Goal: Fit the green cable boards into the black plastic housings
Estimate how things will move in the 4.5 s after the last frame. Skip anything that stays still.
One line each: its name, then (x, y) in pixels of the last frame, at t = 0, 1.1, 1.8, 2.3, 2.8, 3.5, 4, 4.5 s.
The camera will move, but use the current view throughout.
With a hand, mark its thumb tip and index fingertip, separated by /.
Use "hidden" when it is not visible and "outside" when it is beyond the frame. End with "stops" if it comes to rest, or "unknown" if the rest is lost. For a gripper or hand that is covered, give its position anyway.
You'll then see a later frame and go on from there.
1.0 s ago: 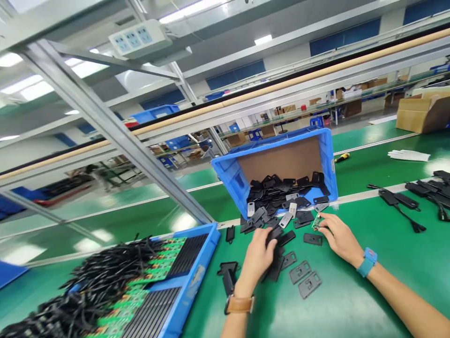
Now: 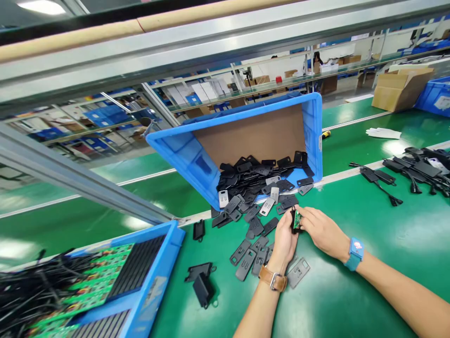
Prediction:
green circuit board with black cables: (297, 220) (288, 218) (285, 224) (285, 222) (284, 221) (285, 221) (286, 221) (290, 222)
left hand: (293, 212)/(298, 207) (296, 216)/(294, 206) (285, 219)/(286, 214) (285, 217)/(285, 213) (285, 217)/(284, 213) (286, 215)/(284, 211) (287, 217)/(286, 213) (292, 217)/(292, 213)
right hand: (305, 227)/(301, 229) (301, 233)/(295, 235) (296, 235)/(303, 249) (294, 232)/(303, 246) (295, 232)/(302, 244) (293, 230)/(304, 244) (294, 232)/(296, 236) (296, 229)/(291, 215)

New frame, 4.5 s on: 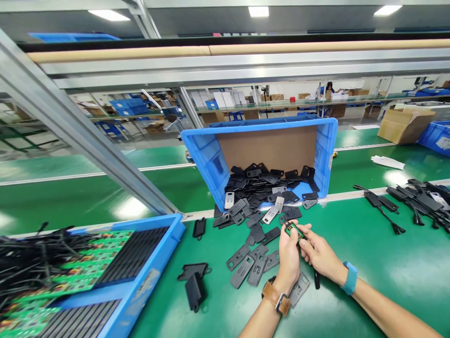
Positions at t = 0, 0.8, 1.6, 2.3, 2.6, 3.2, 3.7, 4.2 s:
green circuit board with black cables: (294, 232) (281, 235) (296, 235) (299, 240) (297, 240) (300, 243) hidden hidden
black plastic housing: (295, 234) (281, 236) (296, 236) (299, 241) (297, 241) (300, 243) (300, 245) (296, 239)
flat black housing cover: hidden (288, 217) (302, 226) (308, 230) (307, 231) (301, 241) (301, 244) (296, 237)
left hand: (298, 227)/(297, 224) (273, 225)/(281, 222) (291, 224)/(296, 218) (295, 224)/(302, 221) (288, 222)/(299, 221) (290, 226)/(298, 221) (298, 228)/(297, 220) (294, 224)/(291, 215)
right hand: (299, 241)/(294, 226) (295, 219)/(289, 212) (304, 239)/(298, 226) (311, 226)/(310, 215) (310, 227)/(309, 219) (303, 234)/(302, 233) (303, 237)/(301, 239) (298, 238)/(297, 247)

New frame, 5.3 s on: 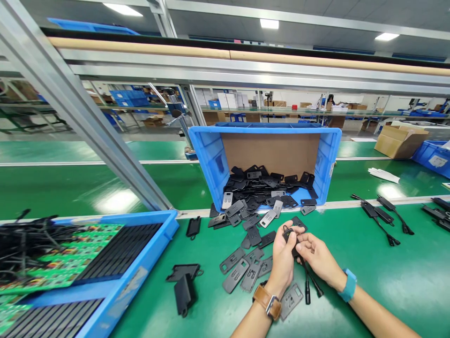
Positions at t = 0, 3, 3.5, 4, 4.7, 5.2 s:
black plastic housing: (293, 244) (369, 207) hidden hidden hidden hidden
flat black housing cover: (294, 242) (368, 206) hidden hidden hidden hidden
black plastic housing: (185, 293) (185, 293) (185, 293) (185, 293) (265, 251) (279, 242)
flat black housing cover: hidden (301, 228) (301, 228) (301, 228) (301, 228) (311, 232)
right hand: (296, 246)/(296, 246) (362, 209)/(375, 203) unknown

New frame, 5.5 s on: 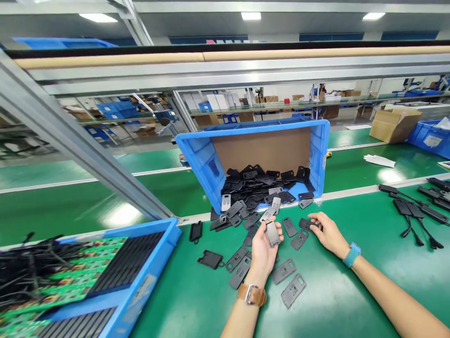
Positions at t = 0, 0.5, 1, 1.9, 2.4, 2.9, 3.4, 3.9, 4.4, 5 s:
black plastic housing: (272, 234) (277, 236) (280, 237) (235, 236) hidden hidden hidden hidden hidden hidden
panel of green cable boards: hidden hidden hidden hidden outside (207, 261) (315, 220) (335, 230) (298, 231) (295, 229)
left hand: (267, 222)/(274, 219) (269, 224)/(279, 221) (272, 223)/(282, 222) (239, 239)/(234, 224) outside unknown

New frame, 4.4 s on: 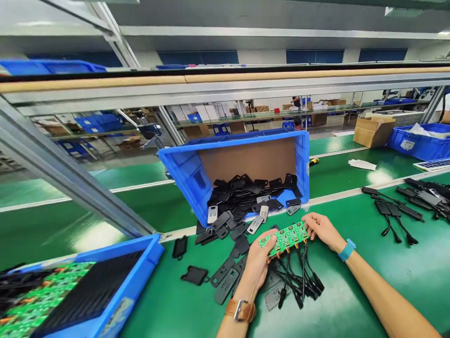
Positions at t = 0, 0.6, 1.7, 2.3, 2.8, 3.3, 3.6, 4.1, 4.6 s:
panel of green cable boards: (283, 238) (279, 237) (283, 239) (278, 239) (278, 239) (284, 240) (295, 246) (324, 253) (324, 253)
green circuit board with black cables: hidden hidden hidden hidden hidden hidden (325, 213) (295, 240) (281, 235)
left hand: (278, 236)/(278, 233) (279, 236)/(278, 231) (284, 238)/(283, 234) (280, 237)/(279, 232) (277, 237)/(277, 231) (284, 238)/(283, 235) (298, 246)/(294, 241) (297, 245)/(303, 236) (282, 238)/(285, 228)
right hand: (304, 220)/(301, 224) (302, 224)/(298, 219) (304, 223)/(303, 227) (312, 209)/(313, 213) (308, 205)/(312, 210) (302, 222)/(301, 234) (323, 205)/(319, 214) (298, 230)/(294, 228) (285, 248)/(288, 231)

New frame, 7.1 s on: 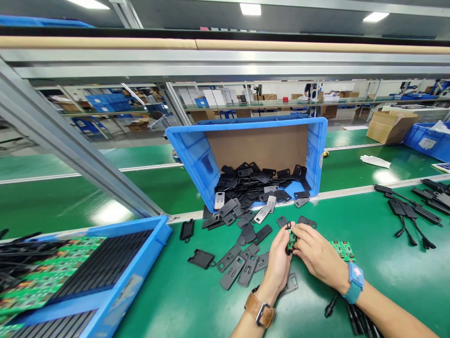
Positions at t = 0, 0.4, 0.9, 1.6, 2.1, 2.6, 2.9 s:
black plastic housing: (290, 241) (287, 235) (283, 236) (283, 238) (288, 235) (358, 188) (359, 200)
green circuit board with black cables: (292, 239) (288, 234) (283, 235) (283, 237) (288, 234) (358, 187) (359, 199)
left hand: (291, 231)/(294, 223) (295, 232)/(294, 223) (287, 230)/(285, 224) (286, 233)/(283, 227) (292, 233)/(289, 224) (281, 222)/(283, 218) (277, 222)/(280, 219)
right hand: (297, 251)/(295, 251) (296, 251)/(292, 251) (290, 251)/(297, 262) (290, 250)/(297, 262) (291, 246)/(292, 249) (361, 191)/(361, 201) (362, 201)/(364, 209)

